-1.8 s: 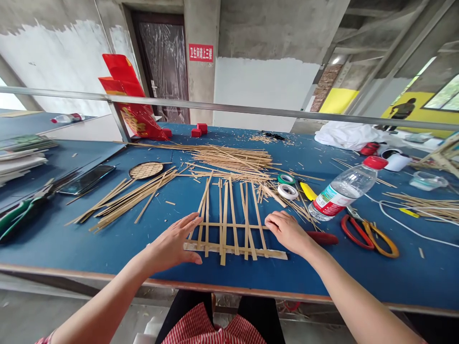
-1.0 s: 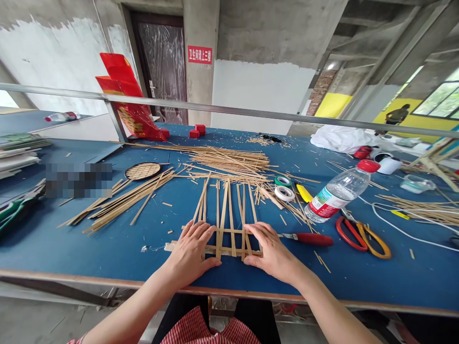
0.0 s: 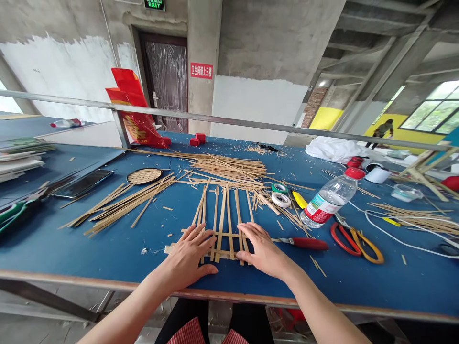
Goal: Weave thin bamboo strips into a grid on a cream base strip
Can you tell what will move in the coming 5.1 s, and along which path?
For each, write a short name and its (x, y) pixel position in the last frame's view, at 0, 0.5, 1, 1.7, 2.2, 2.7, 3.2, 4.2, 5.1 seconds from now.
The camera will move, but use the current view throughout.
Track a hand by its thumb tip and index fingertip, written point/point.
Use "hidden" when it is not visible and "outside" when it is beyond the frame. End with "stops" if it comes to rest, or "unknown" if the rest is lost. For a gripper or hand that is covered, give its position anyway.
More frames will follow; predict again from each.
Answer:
left hand: (218, 270)/(219, 239) (225, 272)/(224, 237) (226, 266)/(228, 236) (241, 269)/(236, 232) (247, 269)/(243, 238) (244, 265)/(242, 240) (249, 272)/(244, 239) (221, 264)/(215, 231) (224, 264)/(220, 233)
right hand: (239, 252)/(236, 227) (242, 248)/(238, 226) (245, 237)/(240, 218) (247, 243)/(239, 222) (251, 238)/(239, 221) (251, 237)/(242, 223) (251, 251)/(246, 236) (247, 257)/(244, 240) (246, 258)/(244, 240)

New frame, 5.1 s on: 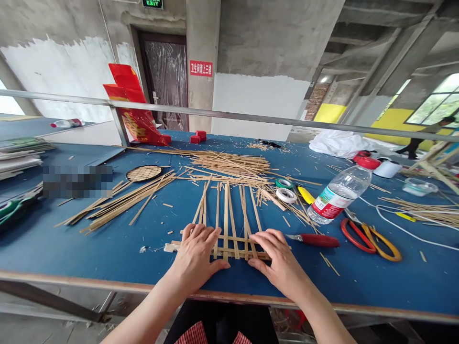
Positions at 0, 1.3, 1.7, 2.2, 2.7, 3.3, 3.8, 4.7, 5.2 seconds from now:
left hand: (228, 263)/(223, 230) (182, 258)/(186, 227) (182, 251)/(188, 226) (185, 255)/(191, 229) (191, 261)/(195, 230) (193, 261)/(198, 227) (192, 260)/(193, 227) (191, 259)/(191, 229) (189, 255)/(192, 230)
right hand: (251, 257)/(248, 238) (273, 245)/(269, 244) (271, 243)/(267, 239) (203, 266)/(200, 234) (197, 265)/(198, 237) (198, 263)/(198, 229) (204, 223)/(195, 207) (200, 230)/(185, 232) (201, 230)/(188, 237)

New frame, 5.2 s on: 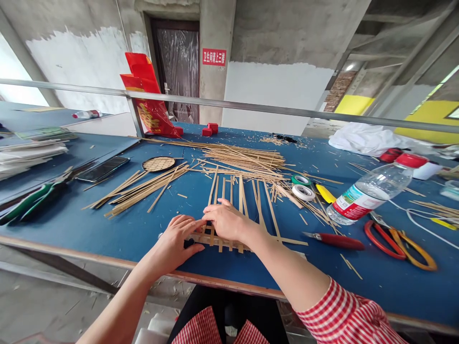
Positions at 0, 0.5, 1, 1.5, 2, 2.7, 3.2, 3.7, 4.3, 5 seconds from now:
left hand: (205, 245)/(208, 221) (204, 241)/(206, 226) (211, 250)/(210, 223) (220, 252)/(217, 224) (229, 250)/(226, 225) (235, 253)/(229, 229) (240, 260)/(236, 226) (246, 256)/(245, 233) stops
right hand: (216, 221)/(203, 228) (215, 223)/(203, 230) (253, 230)/(246, 212) (254, 253)/(256, 228) (254, 250)/(250, 230) (254, 250)/(248, 233) (260, 252)/(258, 228) (264, 252)/(259, 229) (267, 253)/(259, 234) (264, 252)/(257, 233)

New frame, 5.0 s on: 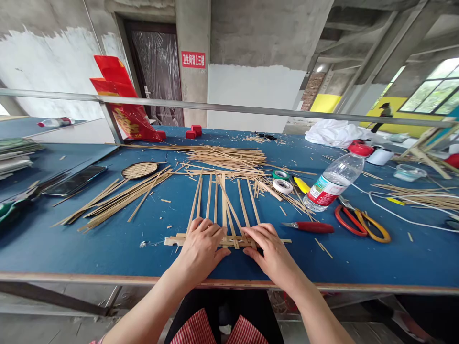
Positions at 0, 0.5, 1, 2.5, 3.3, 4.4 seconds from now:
woven bamboo strip grid: (225, 217) (223, 216) (223, 216) (226, 209) (203, 195) (212, 192)
left hand: (230, 250)/(229, 232) (179, 230)/(183, 224) (177, 237)/(180, 238) (188, 226)/(187, 227) (158, 198)/(159, 197) (180, 206)/(177, 206)
right hand: (247, 246)/(239, 229) (275, 246)/(268, 230) (273, 246)/(266, 240) (271, 235)/(272, 238) (232, 223)/(234, 226) (247, 211)/(244, 211)

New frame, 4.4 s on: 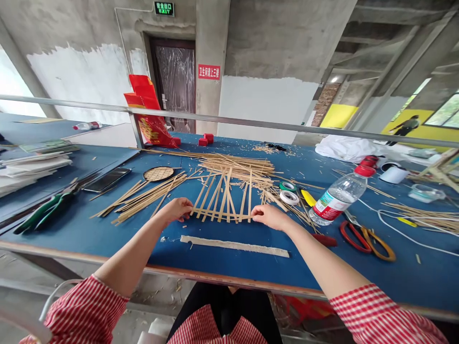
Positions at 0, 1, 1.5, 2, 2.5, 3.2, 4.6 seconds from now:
cream tape base strip: (234, 246) (236, 245) (230, 246) (229, 245) (224, 243) (220, 242) (212, 244)
left hand: (195, 208)/(192, 208) (228, 247)/(231, 250) (256, 253)/(260, 250) (257, 252)/(259, 254) (250, 245)/(256, 232) (206, 230)/(213, 219) (200, 240)/(203, 240)
right hand: (254, 217)/(252, 218) (282, 259)/(271, 254) (288, 254)/(278, 243) (285, 263)/(278, 261) (266, 247)/(259, 246) (246, 249)/(237, 250) (233, 251)/(221, 247)

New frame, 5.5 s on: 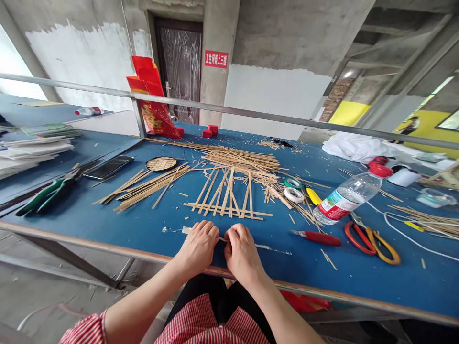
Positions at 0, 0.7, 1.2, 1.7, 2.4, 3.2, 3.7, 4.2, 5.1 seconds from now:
cream tape base strip: (221, 239) (220, 237) (203, 225) (183, 227) (169, 223) (251, 247) (219, 222) (217, 236) (246, 242)
left hand: (216, 235)/(217, 242) (211, 235)/(218, 235) (192, 227)/(201, 227) (177, 227)/(186, 219) (163, 228)/(169, 213) (246, 254)/(257, 249) (220, 227)/(218, 220) (216, 234)/(219, 233) (246, 236)/(246, 239)
right hand: (233, 244)/(226, 241) (235, 245)/(228, 242) (222, 240)/(210, 238) (194, 234)/(185, 228) (181, 235)/(175, 232) (270, 255)/(258, 237) (267, 232)/(262, 220) (255, 249)/(250, 254) (372, 288)/(363, 256)

